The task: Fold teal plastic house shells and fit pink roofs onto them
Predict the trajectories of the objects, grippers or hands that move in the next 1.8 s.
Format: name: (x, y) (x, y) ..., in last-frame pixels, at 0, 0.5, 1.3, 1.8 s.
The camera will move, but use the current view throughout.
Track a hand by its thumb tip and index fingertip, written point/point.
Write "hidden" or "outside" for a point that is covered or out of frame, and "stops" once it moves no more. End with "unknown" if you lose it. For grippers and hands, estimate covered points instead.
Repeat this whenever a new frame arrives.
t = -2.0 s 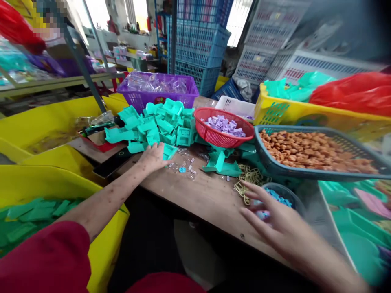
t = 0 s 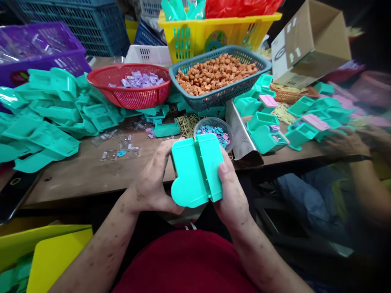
narrow teal house shell half: (211, 166) (203, 165) (206, 167) (203, 161)
right hand: (221, 164)/(213, 142) (213, 164)/(207, 140) (214, 166)/(207, 142) (209, 165)/(207, 140)

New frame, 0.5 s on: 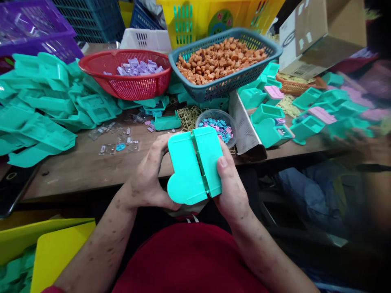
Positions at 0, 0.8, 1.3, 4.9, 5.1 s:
teal house shell half with rounded base: (185, 169) (185, 175) (183, 173) (179, 204) (181, 201)
narrow teal house shell half: (210, 160) (212, 163) (210, 156) (225, 190) (224, 186)
left hand: (188, 210)/(178, 135) (189, 225)/(180, 139) (193, 209)/(177, 137) (189, 237)/(169, 151) (184, 229)/(170, 153)
right hand: (219, 159)/(212, 134) (219, 161)/(212, 136) (214, 160)/(212, 133) (215, 195)/(213, 145) (215, 191)/(215, 143)

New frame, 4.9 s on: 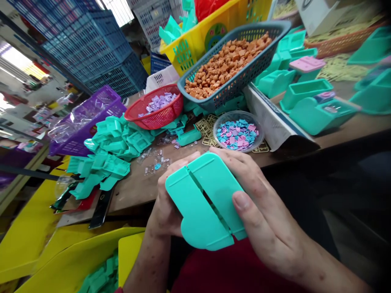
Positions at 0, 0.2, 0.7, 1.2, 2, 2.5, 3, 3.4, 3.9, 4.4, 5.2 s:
teal house shell half with rounded base: (195, 210) (197, 207) (199, 202) (198, 189) (200, 195) (238, 186) (232, 224) (226, 209) (223, 181) (222, 176) (252, 222)
narrow teal house shell half: (222, 194) (222, 191) (219, 187) (220, 180) (218, 182) (241, 160) (227, 185) (221, 180) (224, 195) (222, 191) (262, 247)
left hand: (213, 242)/(184, 165) (209, 235)/(184, 167) (213, 235)/(185, 162) (210, 230)/(195, 154) (206, 225)/(186, 164) (244, 220)/(194, 149) outside/(206, 181) (210, 259)/(206, 175) (204, 174)/(206, 184) (202, 163)/(209, 175) outside/(240, 193)
right hand: (227, 200)/(213, 155) (228, 196)/(215, 152) (227, 188)/(210, 152) (227, 179)/(216, 149) (226, 183)/(211, 153) unknown

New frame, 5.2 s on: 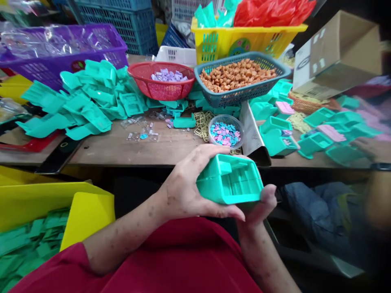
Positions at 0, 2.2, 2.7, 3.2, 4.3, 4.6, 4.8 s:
teal house shell half with rounded base: (229, 179) (224, 168) (227, 170) (229, 172) (238, 170) (225, 172) (217, 169)
narrow teal house shell half: (231, 194) (222, 182) (225, 184) (226, 186) (242, 163) (232, 172) (221, 177)
left hand: (245, 231)/(235, 152) (210, 168)/(212, 140) (211, 163)/(219, 141) (213, 168)/(222, 136) (238, 206)/(229, 151) (229, 195)/(218, 153) (214, 184)/(208, 155)

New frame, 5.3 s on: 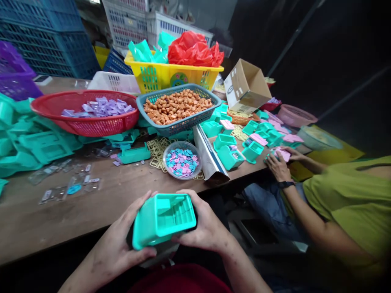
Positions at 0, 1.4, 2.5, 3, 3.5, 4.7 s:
teal house shell half with rounded base: (164, 219) (181, 235) (259, 174) hidden hidden hidden
narrow teal house shell half: (169, 230) (181, 245) (261, 182) hidden hidden hidden
teal house with pink roof: (282, 155) (161, 187) (126, 178) (111, 182) (112, 183) (114, 194)
left hand: (157, 249)/(150, 194) (160, 224)/(158, 179) (133, 194)/(125, 177) (107, 195)/(113, 182) (110, 191)/(105, 173) outside
right hand: (171, 247)/(176, 196) (183, 222)/(179, 205) (253, 176)/(273, 177) unknown

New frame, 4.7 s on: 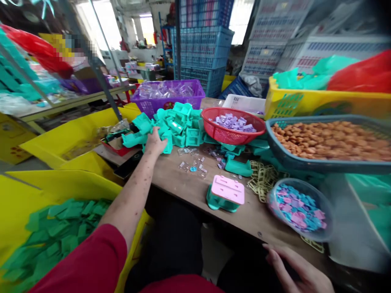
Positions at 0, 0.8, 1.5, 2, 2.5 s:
teal house shell half with rounded base: (164, 141) (174, 154) (250, 226) (266, 250) (264, 235)
narrow teal house shell half: (238, 167) (234, 166) (292, 238) (304, 246) (319, 259)
left hand: (166, 140)/(158, 129) (167, 156)/(163, 146) (233, 223)/(251, 222) outside/(276, 218) outside/(266, 195)
right hand: (271, 256)/(265, 249) (238, 168)/(235, 163) (310, 201)/(282, 202) (327, 266)/(302, 207) outside/(317, 205)

